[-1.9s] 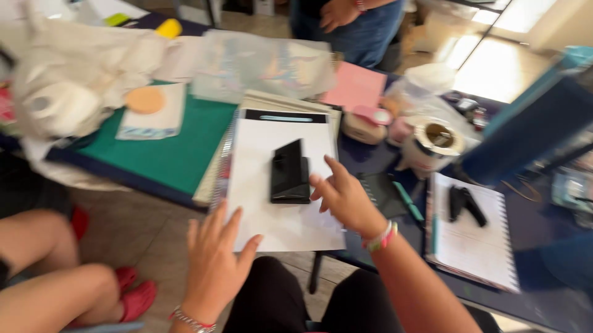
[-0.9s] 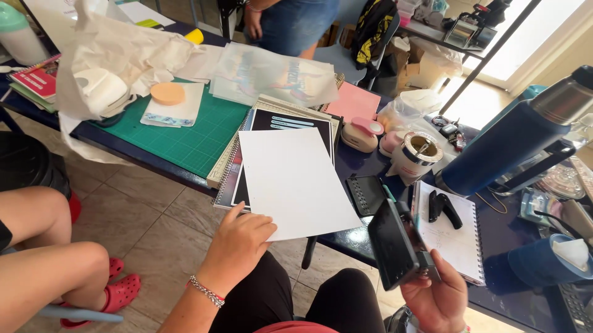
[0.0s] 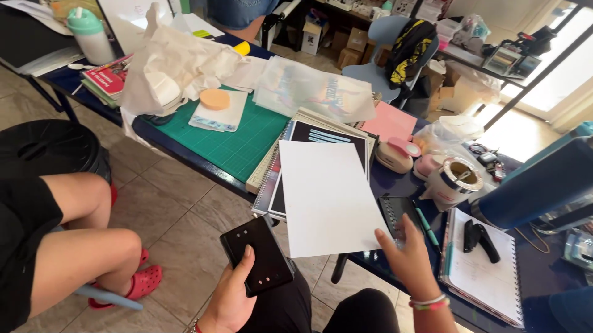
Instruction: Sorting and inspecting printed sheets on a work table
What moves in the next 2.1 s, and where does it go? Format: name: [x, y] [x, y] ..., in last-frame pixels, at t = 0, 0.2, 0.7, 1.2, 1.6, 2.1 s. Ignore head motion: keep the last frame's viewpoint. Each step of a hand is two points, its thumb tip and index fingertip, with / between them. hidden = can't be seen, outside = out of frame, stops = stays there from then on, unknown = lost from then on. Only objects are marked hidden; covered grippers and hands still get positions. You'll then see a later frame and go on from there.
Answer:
black hole punch: [257, 256] [255, 248] [267, 232] [296, 236] [306, 238] [316, 241]
football players printed sheet: [329, 197] [331, 196] [365, 202] [393, 213] [397, 223] [400, 227]
left hand: [248, 247]/[267, 241] [242, 235]/[264, 230] [232, 220]/[263, 207] [262, 220]/[267, 214] [274, 221]/[279, 212] [284, 228]/[300, 230]
right hand: [379, 233]/[405, 216] [376, 229]/[379, 221] [420, 256]/[426, 243] [448, 285]/[461, 277] [455, 300]/[469, 292] [449, 310]/[464, 300]

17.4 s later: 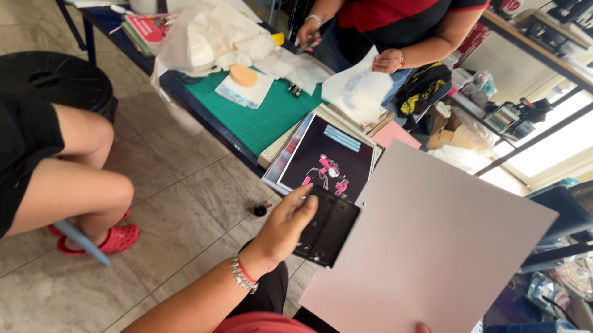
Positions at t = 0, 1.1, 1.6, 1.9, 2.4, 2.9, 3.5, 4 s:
black hole punch: [325, 227] [262, 190] [222, 205] [276, 225] [408, 253] [437, 251] [430, 226] [430, 226]
football players printed sheet: hidden [409, 187] [328, 206] [348, 195] [348, 195] [346, 197] [359, 191] [401, 235]
left hand: [310, 198]/[309, 188] [237, 183]/[259, 182] [223, 203]/[243, 220] [263, 209]/[278, 208] [356, 290]/[366, 257] [291, 242]/[317, 212] [322, 229]/[324, 215] [329, 220]/[332, 194]

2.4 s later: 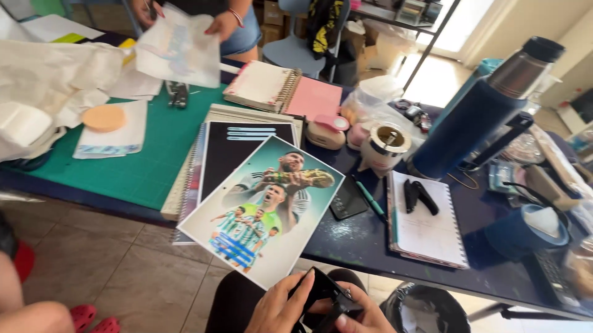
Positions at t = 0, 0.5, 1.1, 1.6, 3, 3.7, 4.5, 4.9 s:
black hole punch: [324, 302] [372, 248] [326, 267] stops
football players printed sheet: [263, 210] [264, 216] [266, 213] [344, 218] [337, 225] [320, 249] [301, 278] [341, 203]
Pink Panther printed sheet: [236, 153] [236, 153] [236, 153] [236, 153] [236, 248] [250, 245] [308, 217] [345, 199]
left hand: [314, 320]/[313, 273] [236, 289]/[243, 246] [253, 269]/[247, 253] [253, 258]/[245, 222] [271, 330]/[261, 322] outside/[261, 331] [249, 312]/[268, 302] [226, 221]/[237, 217]
right hand: [340, 316]/[328, 287] [378, 240]/[377, 230] [378, 226]/[382, 211] [392, 250]/[390, 223] [383, 253]/[380, 231] [368, 268]/[371, 244] [366, 284]/[365, 243] [355, 200]/[363, 197]

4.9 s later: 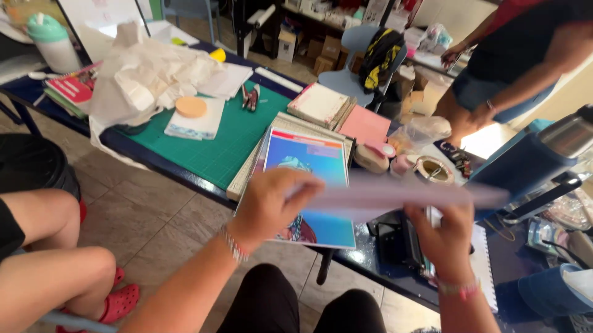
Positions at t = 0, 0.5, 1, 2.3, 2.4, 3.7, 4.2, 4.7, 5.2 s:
football players printed sheet: [398, 197] [352, 147] [363, 141] [331, 130] [349, 131] [365, 171] [371, 183] [375, 192] [380, 203]
Pink Panther printed sheet: [398, 199] [351, 144] [364, 137] [344, 125] [361, 128] [382, 181] [380, 195] [381, 209] [389, 227]
left hand: [312, 185]/[320, 184] [304, 159]/[298, 160] [306, 162]/[304, 159] [298, 159]/[298, 153] [309, 173]/[310, 160] [310, 195]/[313, 189] [301, 202]/[313, 188] [298, 210]/[287, 231] [294, 221]/[284, 243]
right hand: [404, 205]/[412, 202] [375, 164]/[384, 158] [379, 164]/[393, 158] [358, 152]/[370, 146] [371, 154]/[382, 148] [394, 222]/[405, 211] [410, 231]/[417, 226] [416, 240]/[431, 220] [421, 265]/[452, 242]

